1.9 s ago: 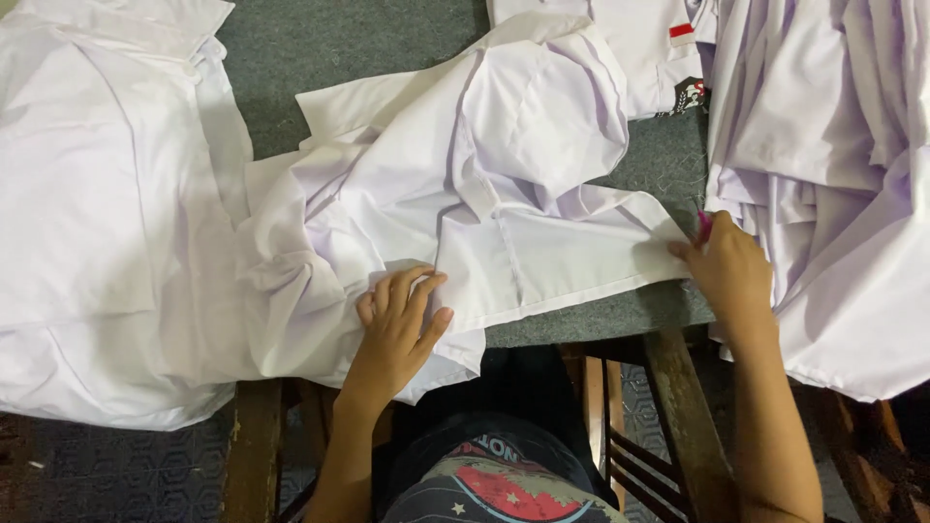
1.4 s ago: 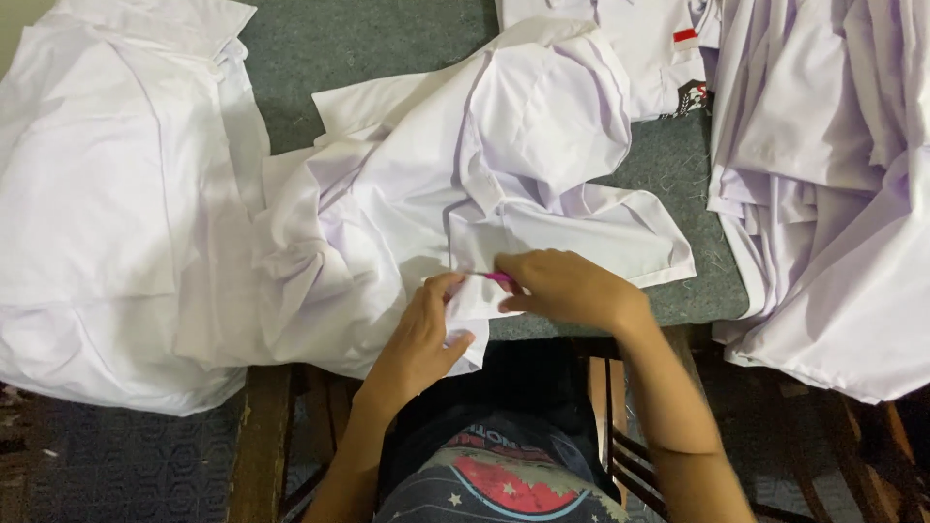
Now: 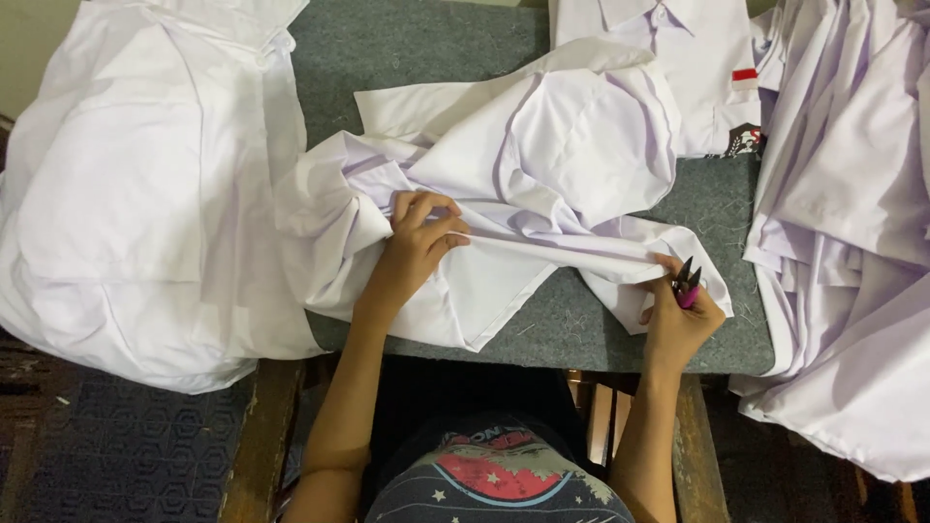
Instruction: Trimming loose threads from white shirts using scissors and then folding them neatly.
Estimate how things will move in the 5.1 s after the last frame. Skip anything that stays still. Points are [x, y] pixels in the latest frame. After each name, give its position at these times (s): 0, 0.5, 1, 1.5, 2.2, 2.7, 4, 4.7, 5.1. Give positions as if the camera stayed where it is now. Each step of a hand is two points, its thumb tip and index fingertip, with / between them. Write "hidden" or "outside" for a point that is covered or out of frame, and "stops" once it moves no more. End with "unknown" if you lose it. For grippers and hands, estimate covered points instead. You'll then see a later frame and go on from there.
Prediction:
white short-sleeved shirt with badge: [501, 203] [504, 202] [507, 202] [508, 195] [499, 195] [504, 195] [491, 205] [488, 216] [482, 247]
pink and black thread scissors: [686, 286] [715, 308] [525, 314] [547, 312] [491, 340] [464, 355] [585, 335] [640, 327] [655, 342]
left hand: [468, 239]/[465, 234] [471, 264]/[483, 264] [466, 303]/[447, 289] [406, 318]/[386, 278] [420, 331]/[453, 316] [468, 300]/[431, 241] [302, 302]/[324, 267] [395, 379]/[425, 345] [330, 450]/[346, 447]
right hand: [658, 283]/[663, 263] [704, 282]/[701, 256] [497, 319]/[511, 297] [536, 308]/[535, 296] [453, 362]/[456, 286] [488, 334]/[453, 322] [550, 321]/[587, 358] [602, 324]/[598, 309] [619, 330]/[607, 314]

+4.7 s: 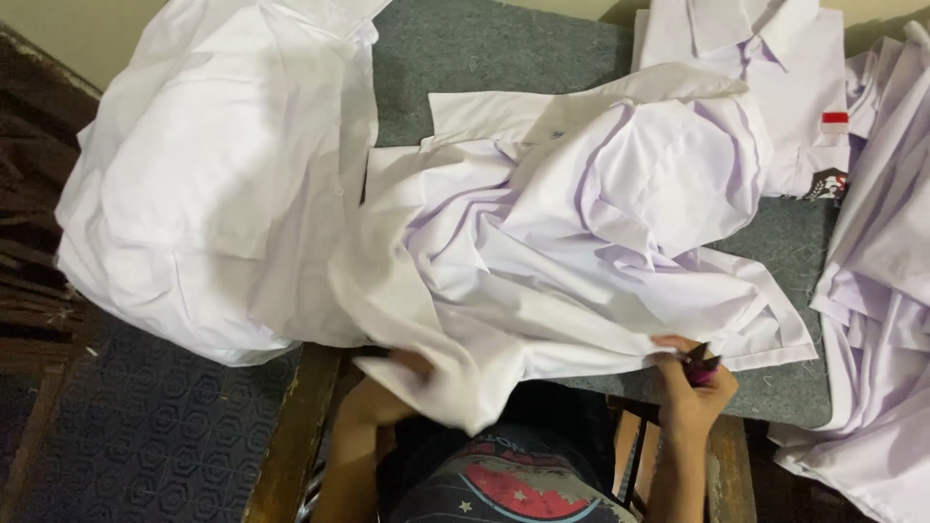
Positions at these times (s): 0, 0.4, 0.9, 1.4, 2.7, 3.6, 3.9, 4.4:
white short-sleeved shirt with badge: [559, 232] [551, 263] [540, 259] [545, 262] [558, 263] [577, 264] [589, 266] [587, 268]
pink and black thread scissors: [700, 365] [718, 383] [671, 314] [721, 379] [874, 209] [806, 254] [874, 236] [602, 312]
left hand: [455, 386]/[486, 355] [386, 448]/[395, 445] [285, 331]/[255, 288] [567, 389]/[584, 355] [557, 385]/[552, 368] [492, 267]/[493, 227] [417, 243]/[410, 237] [470, 211]/[478, 206]
right hand: [659, 356]/[657, 340] [681, 366]/[668, 347] [633, 316]/[644, 289] [680, 369]/[678, 354] [822, 203]/[883, 175] [773, 232]/[786, 237] [845, 213]/[842, 224] [576, 305]/[568, 282]

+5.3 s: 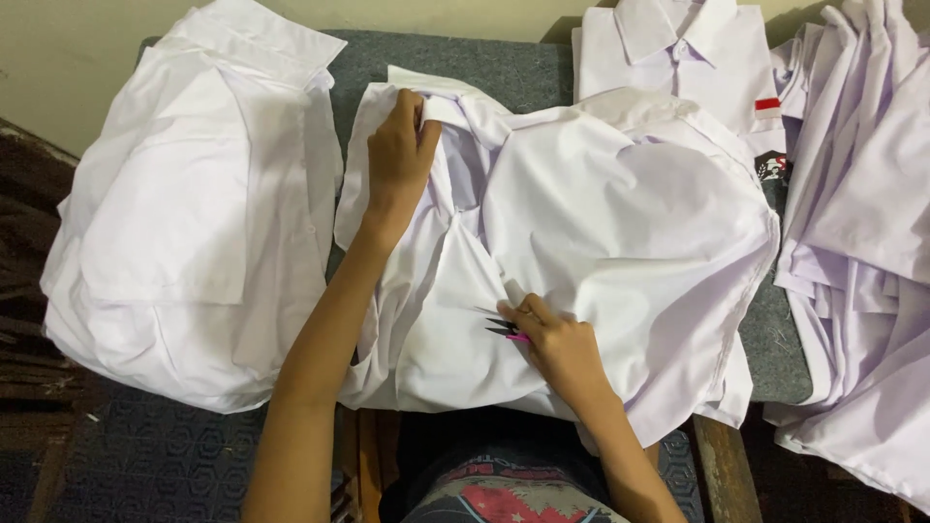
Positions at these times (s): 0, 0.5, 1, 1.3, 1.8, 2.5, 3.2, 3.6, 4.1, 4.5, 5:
pink and black thread scissors: [510, 333] [509, 330] [512, 329] [508, 269] [472, 237] [475, 257] [465, 227] [460, 232] [466, 234] [459, 234] [469, 231]
left hand: [431, 116]/[420, 121] [460, 219]/[464, 214] [452, 227]/[446, 227] [449, 219]/[445, 220] [440, 235]/[444, 222] [439, 239]/[433, 235] [433, 233]/[434, 231] [431, 230]/[432, 226] stops
right hand: [524, 328]/[511, 319] [525, 333]/[511, 323] [516, 332]/[509, 327] [492, 275]/[503, 262] [458, 265]/[472, 245] [459, 282]/[474, 260] [464, 232]/[465, 222] [462, 236]/[462, 228] [463, 242]/[459, 233] [461, 242]/[456, 234] [468, 238]/[464, 229]

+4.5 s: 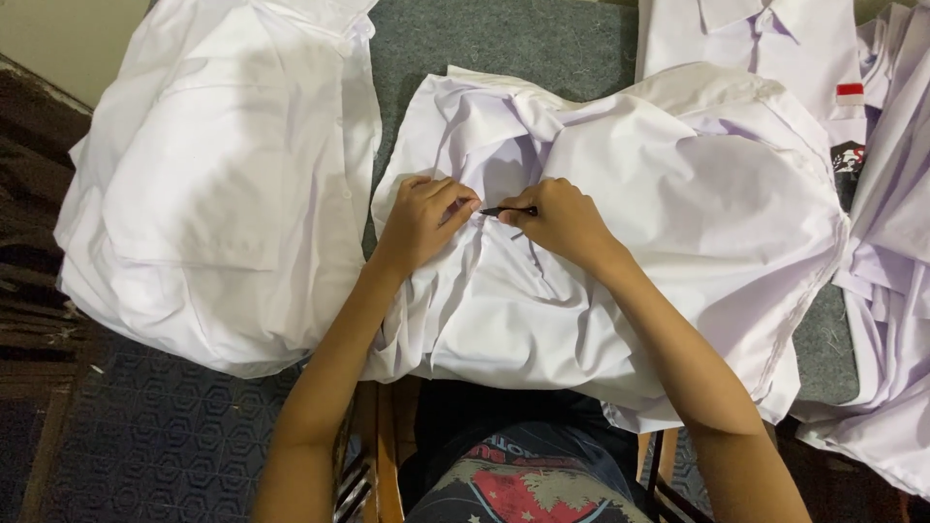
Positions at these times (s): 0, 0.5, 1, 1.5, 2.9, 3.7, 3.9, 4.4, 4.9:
white short-sleeved shirt with badge: [602, 237] [601, 236] [601, 241] [601, 241] [567, 257] [576, 250] [579, 262] [581, 251] [585, 260]
pink and black thread scissors: [506, 211] [517, 208] [581, 244] [584, 253] [526, 186] [607, 252] [593, 280] [841, 249] [814, 177]
left hand: [476, 206]/[478, 200] [475, 203]/[475, 199] [480, 295]/[467, 298] [347, 164]/[349, 158] [292, 196]/[312, 162] [416, 209]/[406, 182] [460, 137]/[432, 127] [422, 126]/[398, 113] [443, 177]/[415, 113]
right hand: [508, 219]/[501, 210] [517, 216]/[511, 205] [574, 236]/[558, 243] [583, 247]/[568, 246] [516, 193]/[512, 189] [607, 258]/[601, 244] [607, 290]/[597, 261] [819, 229]/[814, 207] [776, 185]/[797, 188]

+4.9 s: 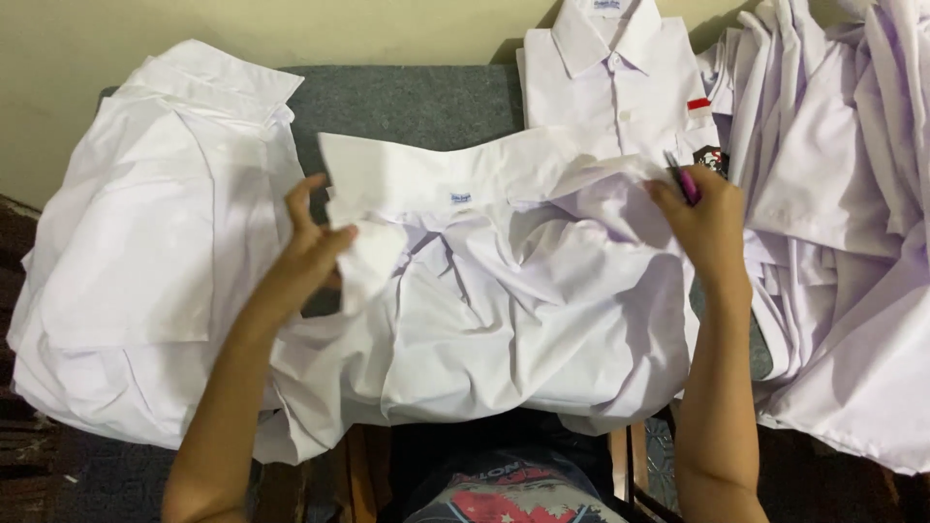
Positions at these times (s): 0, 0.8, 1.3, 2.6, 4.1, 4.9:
white short-sleeved shirt with badge: [501, 283] [498, 308] [502, 311] [529, 244] [512, 257] [511, 262]
pink and black thread scissors: [683, 180] [584, 319] hidden hidden hidden hidden
left hand: [348, 231]/[318, 181] [480, 276]/[462, 238] [468, 281]/[448, 240] [379, 139]/[340, 124] [347, 219]/[314, 198] [253, 252]/[261, 242]
right hand: [656, 191]/[673, 191] [541, 318]/[540, 300] [681, 231]/[693, 209] [812, 134]/[795, 76] [716, 247]/[688, 232] [660, 395]/[649, 407]

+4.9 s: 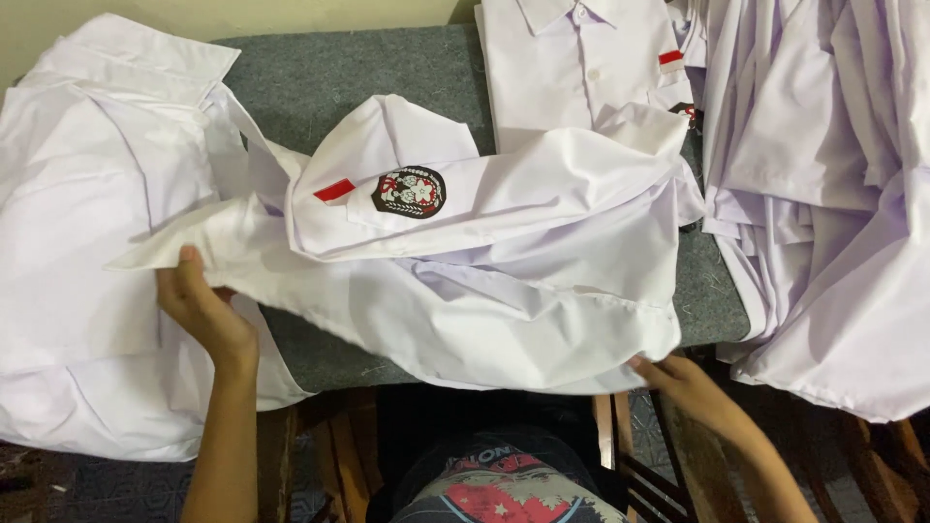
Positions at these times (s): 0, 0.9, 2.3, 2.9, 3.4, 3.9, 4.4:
white short-sleeved shirt with badge: [480, 240] [484, 259] [492, 211] [494, 219] [497, 225] [482, 241] [477, 247]
left hand: [188, 251]/[198, 239] [41, 216]/[132, 260] [233, 100]/[226, 96] [256, 320]/[177, 251] [241, 297]/[251, 284] [184, 254]/[174, 254] [274, 348]/[294, 379]
right hand: [637, 364]/[626, 376] [732, 252]/[755, 244] [743, 76]/[746, 62] [726, 277]/[727, 214] [773, 204]/[752, 254] [742, 185]/[757, 233] [554, 236]/[526, 211]

